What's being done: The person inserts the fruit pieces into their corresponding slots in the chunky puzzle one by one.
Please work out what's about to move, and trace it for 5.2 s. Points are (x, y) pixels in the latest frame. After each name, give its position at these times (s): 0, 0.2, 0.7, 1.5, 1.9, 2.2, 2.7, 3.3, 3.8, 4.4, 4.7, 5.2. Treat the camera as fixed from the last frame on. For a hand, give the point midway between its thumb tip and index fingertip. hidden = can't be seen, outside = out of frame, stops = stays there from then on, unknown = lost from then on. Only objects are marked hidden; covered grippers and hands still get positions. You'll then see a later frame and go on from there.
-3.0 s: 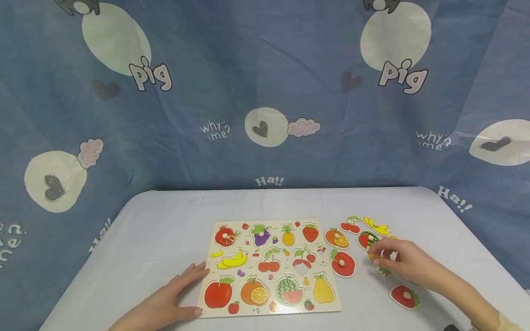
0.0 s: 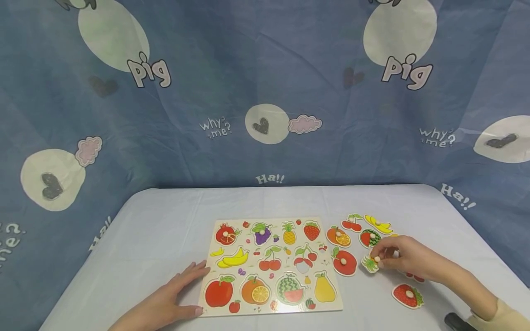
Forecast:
pineapple puzzle piece: (375, 262) (372, 261) (361, 261) (342, 257) (337, 255) (330, 253) (319, 245) (310, 237) (302, 235) (295, 232) (291, 232) (288, 233)
right hand: (365, 261) (363, 262) (354, 262) (335, 259) (327, 255) (322, 256) (311, 247) (301, 240) (292, 237) (285, 232) (282, 232) (279, 234)

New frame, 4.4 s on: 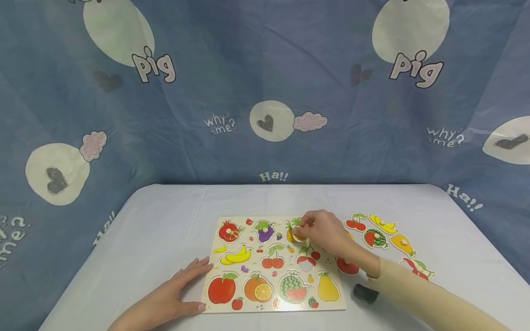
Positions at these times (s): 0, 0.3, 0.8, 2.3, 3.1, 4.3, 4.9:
right hand: (288, 231) (285, 230) (282, 233) (285, 229) (305, 226) (344, 246) (361, 261)

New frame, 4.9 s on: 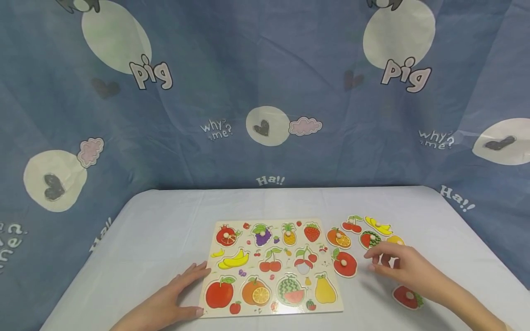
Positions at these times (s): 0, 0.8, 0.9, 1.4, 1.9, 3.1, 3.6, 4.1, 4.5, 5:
strawberry puzzle piece: (407, 297) (407, 297) (407, 297) (407, 297) (407, 297) (398, 291) (385, 281) (372, 269) (366, 259) (354, 252)
right hand: (357, 262) (377, 280) (381, 281) (390, 292) (395, 295) (387, 291) (373, 281) (360, 268) (354, 258) (344, 252)

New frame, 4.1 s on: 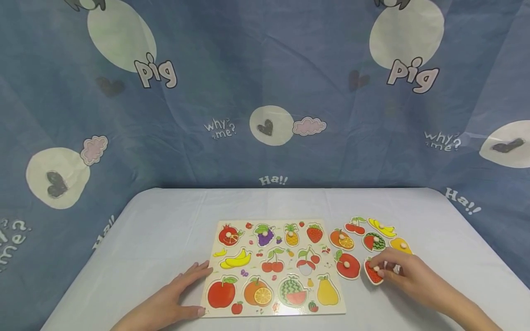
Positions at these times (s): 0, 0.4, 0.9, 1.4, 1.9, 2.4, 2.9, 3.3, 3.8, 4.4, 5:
strawberry puzzle piece: (376, 271) (369, 262) (357, 254) (348, 248) (341, 244) (333, 237) (325, 234) (320, 233) (316, 232) stops
right hand: (364, 270) (357, 260) (347, 254) (339, 248) (332, 245) (325, 236) (315, 233) (312, 231) (308, 231) stops

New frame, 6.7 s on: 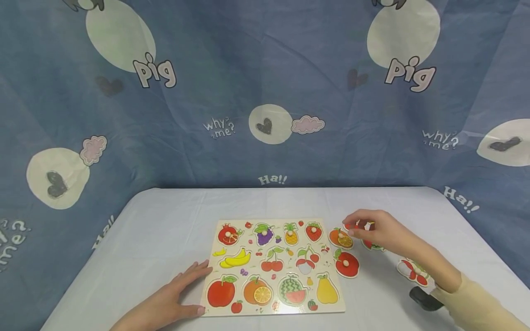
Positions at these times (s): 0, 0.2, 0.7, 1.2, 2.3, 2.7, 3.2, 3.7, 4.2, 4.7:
banana puzzle piece: (380, 226) (380, 226) (380, 226) (380, 226) (379, 226) (379, 225) (379, 224) (375, 224) (367, 228) (358, 231)
right hand: (338, 228) (345, 227) (362, 225) (371, 224) (369, 226) (370, 227) (370, 227) (366, 226) (359, 228) (351, 232)

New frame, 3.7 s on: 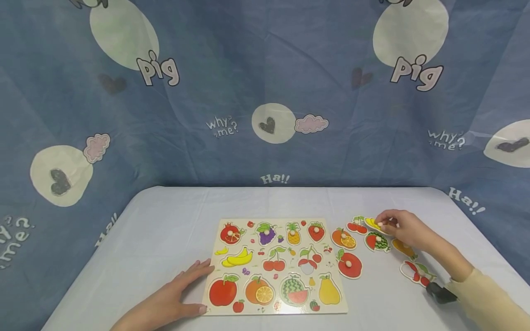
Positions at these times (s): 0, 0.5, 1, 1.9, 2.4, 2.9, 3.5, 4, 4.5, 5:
banana puzzle piece: (378, 225) (371, 229) (362, 232) (342, 237) (329, 237) (316, 241) (303, 244) (291, 249) (276, 252) (262, 256)
right hand: (369, 227) (362, 229) (354, 233) (335, 237) (322, 239) (309, 242) (297, 245) (285, 248) (270, 252) (256, 255)

